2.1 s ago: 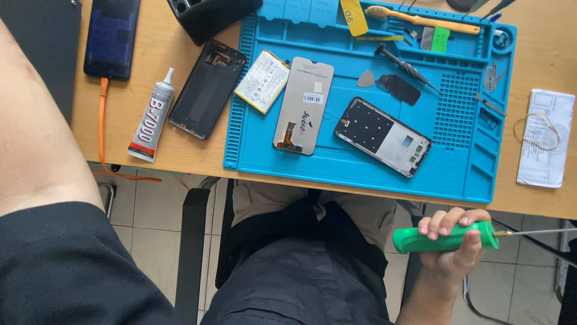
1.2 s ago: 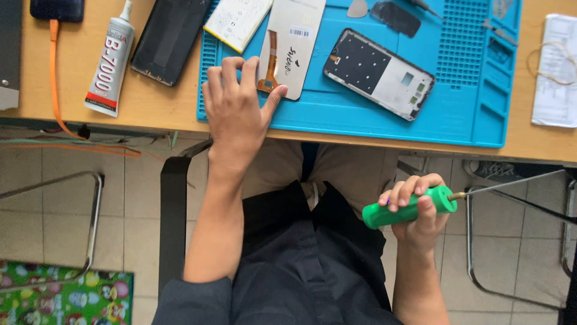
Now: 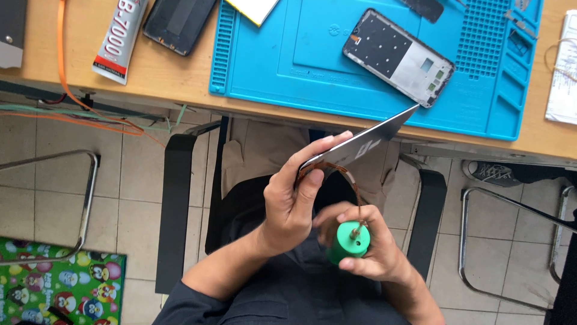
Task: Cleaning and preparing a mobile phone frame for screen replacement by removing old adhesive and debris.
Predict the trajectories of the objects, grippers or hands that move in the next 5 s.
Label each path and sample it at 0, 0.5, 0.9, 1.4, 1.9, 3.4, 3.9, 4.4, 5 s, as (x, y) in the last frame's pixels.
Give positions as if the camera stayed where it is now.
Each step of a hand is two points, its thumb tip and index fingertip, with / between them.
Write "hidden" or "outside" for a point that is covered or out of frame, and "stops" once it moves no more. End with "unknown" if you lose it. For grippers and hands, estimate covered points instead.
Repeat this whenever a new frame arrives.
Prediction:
green electric glue remover tool: (350, 241) (440, 268) (349, 227) (344, 231) (352, 231) (356, 234) (364, 230) (354, 232) (352, 232)
phone screen panel with orange flex cable: (359, 144) (346, 138) (375, 163) (370, 159) (362, 154) (365, 160) (365, 160) (366, 160) (370, 165)
left hand: (318, 174)/(330, 140) (312, 173)/(320, 142) (329, 195)/(350, 174) (324, 189)/(345, 170) (318, 184)/(339, 167) (323, 183)/(345, 168) (323, 185)/(344, 167) (324, 184)/(345, 166) (325, 190)/(346, 170)
right hand: (346, 263)/(344, 223) (449, 312)/(455, 246) (338, 246)/(336, 208) (333, 249)/(328, 216) (340, 248)/(335, 214) (346, 252)/(339, 217) (351, 248)/(346, 214) (342, 250)/(338, 215) (340, 250)/(336, 216)

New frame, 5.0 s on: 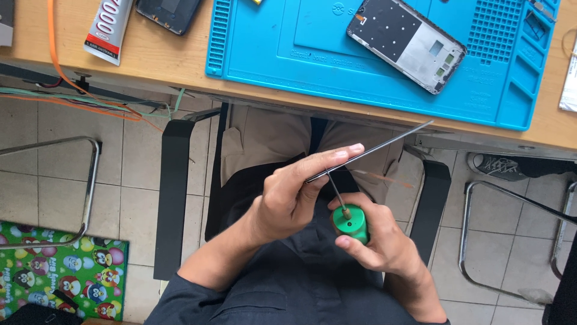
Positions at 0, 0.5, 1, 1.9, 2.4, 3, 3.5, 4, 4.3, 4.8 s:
green electric glue remover tool: (350, 222) (347, 223) (352, 223) (353, 237) (356, 232) (362, 232) (360, 235) (364, 231) (375, 222) (390, 208)
phone screen panel with orange flex cable: (370, 152) (377, 150) (368, 147) (356, 143) (352, 139) (348, 137) (348, 138) (347, 139) (345, 142) (337, 148)
left hand: (322, 178)/(344, 157) (326, 181)/(346, 155) (319, 179)/(341, 158) (310, 175)/(336, 163) (309, 177)/(332, 164) (305, 176)/(328, 165) (305, 176)/(327, 166) (304, 177)/(326, 167) (305, 178)/(322, 169) (291, 189)/(314, 172)
right hand: (338, 240)/(334, 206) (336, 241)/(333, 205) (339, 241)/(335, 207) (341, 255)/(335, 219) (343, 252)/(338, 214) (349, 251)/(344, 214) (347, 254)/(342, 218) (351, 248)/(346, 213) (361, 236)/(356, 203) (374, 220)/(366, 192)

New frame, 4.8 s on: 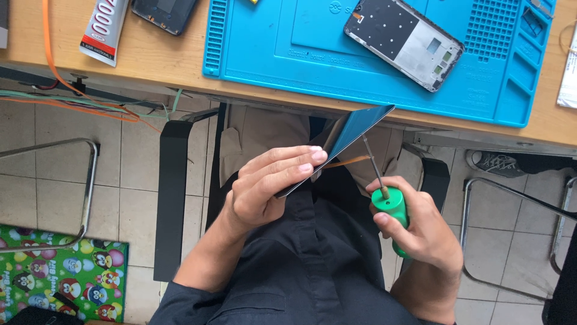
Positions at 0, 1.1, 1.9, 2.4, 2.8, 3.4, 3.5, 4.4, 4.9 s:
green electric glue remover tool: (390, 206) (442, 198) (419, 207) (427, 210) (421, 212) (421, 213) (428, 212) (421, 216) (432, 218)
phone screen panel with orange flex cable: (337, 145) (354, 172) (314, 195) (320, 194) (322, 195) stops
left hand: (292, 187)/(314, 170) (306, 158)/(310, 122) (317, 197)/(326, 177) (321, 196)/(328, 180) (324, 197)/(331, 182) (325, 197)/(331, 185) (325, 197)/(330, 184) (325, 196)/(332, 181) (326, 197)/(327, 186)
right hand: (375, 218)/(366, 189) (394, 192)/(432, 179) (394, 216)/(414, 182) (400, 221)/(422, 183) (396, 223)/(414, 187) (398, 225)/(415, 187) (401, 224)/(421, 186) (396, 231)/(412, 189) (405, 231)/(422, 189)

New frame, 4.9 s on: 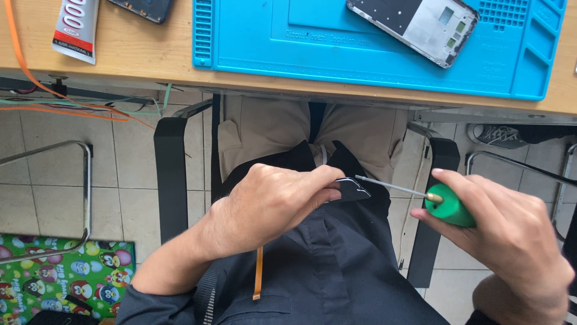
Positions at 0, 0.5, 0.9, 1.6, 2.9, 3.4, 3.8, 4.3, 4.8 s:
green electric glue remover tool: (447, 205) (443, 207) (439, 206) (433, 203) (426, 202) (433, 213) (432, 212) (438, 210) (445, 219)
phone screen panel with orange flex cable: (335, 191) (338, 192) (336, 192) (334, 190) (355, 199) (355, 211) (350, 213) (354, 214) (361, 213)
left hand: (336, 193)/(336, 181) (334, 192)/(354, 167) (333, 192)/(349, 169) (332, 191)/(340, 169) (350, 200)/(351, 175) (340, 195)/(340, 188) (332, 180)/(331, 183) (331, 185)/(335, 182) (328, 178)/(328, 186)
right hand: (418, 219)/(435, 175) (415, 222)/(433, 178) (412, 223)/(430, 179) (405, 218)/(424, 176) (379, 208)/(411, 188) (384, 214)/(415, 196) (384, 211)/(416, 194) (388, 209)/(422, 191) (394, 212)/(434, 197)

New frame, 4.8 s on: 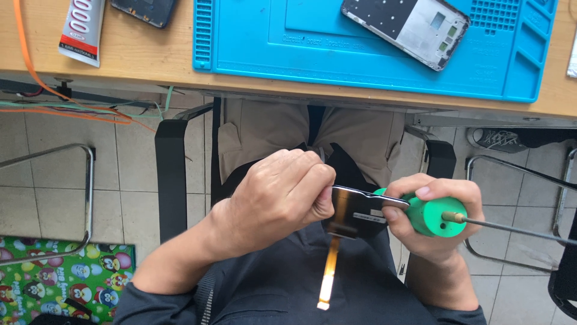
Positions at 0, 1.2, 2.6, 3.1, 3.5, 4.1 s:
green electric glue remover tool: (436, 216) (429, 214) (420, 230) (417, 233) (437, 208) (472, 112)
phone screen panel with orange flex cable: (354, 210) (348, 214) (348, 209) (347, 209) (346, 213) (294, 58)
left hand: (322, 176)/(321, 184) (326, 189)/(326, 184) (317, 182)/(317, 183) (310, 178)/(306, 186) (311, 181)/(317, 177) (307, 29)/(320, 3)
right hand: (387, 210)/(426, 195) (382, 206)/(423, 196) (375, 218)/(416, 210) (373, 220)/(416, 214) (394, 200)/(432, 189) (426, 116)/(455, 95)

